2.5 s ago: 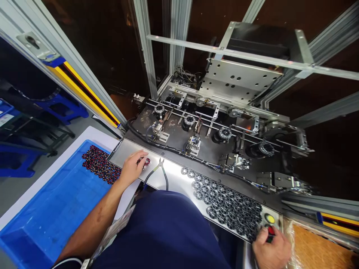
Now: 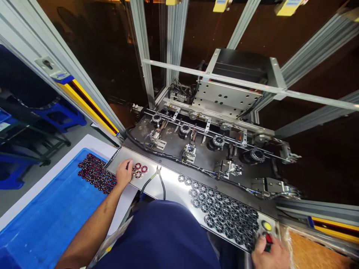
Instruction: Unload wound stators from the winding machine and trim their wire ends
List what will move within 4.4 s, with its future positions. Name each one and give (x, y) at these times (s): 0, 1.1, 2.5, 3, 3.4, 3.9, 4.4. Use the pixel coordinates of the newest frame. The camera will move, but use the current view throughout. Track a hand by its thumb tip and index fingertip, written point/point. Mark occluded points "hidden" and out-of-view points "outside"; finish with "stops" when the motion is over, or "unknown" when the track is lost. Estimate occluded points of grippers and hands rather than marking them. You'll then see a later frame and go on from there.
left hand: (133, 162)/(132, 159) (133, 162)/(133, 161) (134, 162)/(133, 159) (134, 163)/(133, 159) (134, 162)/(133, 161) (116, 168)/(118, 163) (139, 131)/(141, 127)

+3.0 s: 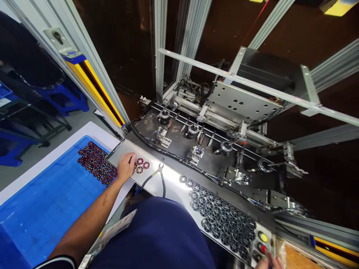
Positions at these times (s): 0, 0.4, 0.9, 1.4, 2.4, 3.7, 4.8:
left hand: (137, 157)/(136, 154) (137, 157)/(136, 155) (119, 161)/(121, 156) (147, 126)/(148, 121) (164, 126)/(167, 116) (194, 141)/(198, 132) (195, 137)/(198, 129)

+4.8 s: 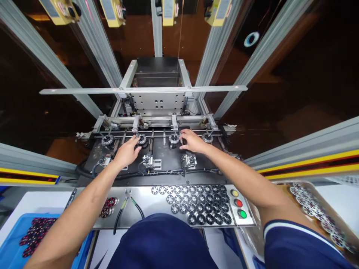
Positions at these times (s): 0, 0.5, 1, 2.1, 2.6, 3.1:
left hand: (140, 147)/(140, 138) (164, 147)/(164, 138) (172, 155)/(177, 140) (171, 151)/(177, 142) (202, 150)/(209, 141) (201, 152)/(211, 141)
right hand: (178, 144)/(179, 140) (178, 141)/(179, 139) (173, 136)/(174, 134) (186, 138)/(189, 138) (210, 137)/(212, 137) (210, 133)/(212, 131)

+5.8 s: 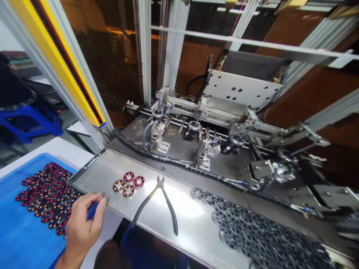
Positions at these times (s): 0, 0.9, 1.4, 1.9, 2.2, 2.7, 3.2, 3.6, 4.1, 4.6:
copper-wound ring stator: (118, 186) (104, 197) outside hidden hidden hidden hidden hidden hidden outside
left hand: (103, 204)/(101, 197) (109, 191)/(108, 178) outside unknown

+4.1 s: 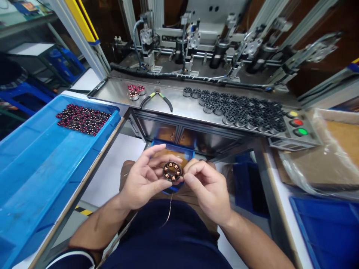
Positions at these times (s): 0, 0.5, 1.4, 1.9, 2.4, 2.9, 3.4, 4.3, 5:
copper-wound ring stator: (172, 172) (168, 169) (171, 177) (170, 178) (168, 177) (170, 178) (166, 181) (174, 191) (172, 184)
left hand: (171, 183)/(165, 146) (177, 182)/(172, 160) (173, 185)/(173, 167) (176, 191)/(175, 168) (174, 188)/(170, 166) (173, 187)/(172, 165) (172, 191)/(173, 168) (180, 211)/(185, 180) (183, 200)/(170, 171)
right hand: (184, 173)/(188, 180) (179, 174)/(183, 182) (181, 176)/(183, 173) (189, 168)/(190, 174) (186, 178)/(187, 186) (188, 180)/(188, 188) (185, 187)/(180, 187) (177, 226)/(172, 211) (192, 192)/(187, 191)

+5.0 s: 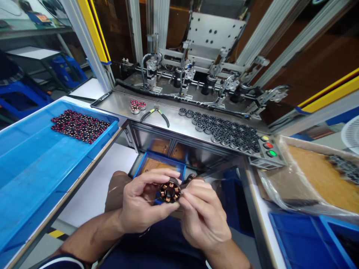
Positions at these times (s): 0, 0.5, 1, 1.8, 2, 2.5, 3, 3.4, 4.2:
copper-wound ring stator: (170, 191) (170, 186) (171, 182) (175, 190) (177, 187) (179, 183) (176, 188) (174, 189) (170, 189)
left hand: (178, 207)/(170, 180) (169, 208)/(171, 167) (163, 190)/(176, 174) (165, 193)/(169, 174) (177, 202)/(172, 186) (159, 179)/(163, 183) (173, 196)/(183, 182) (173, 199)/(181, 185) (147, 187)/(162, 167)
right hand: (185, 200)/(182, 197) (184, 187)/(180, 191) (184, 187)/(182, 192) (188, 193)/(184, 194) (190, 191)/(186, 192) (191, 186)/(187, 188) (183, 207)/(188, 194) (187, 196)/(182, 194) (185, 185)/(181, 189)

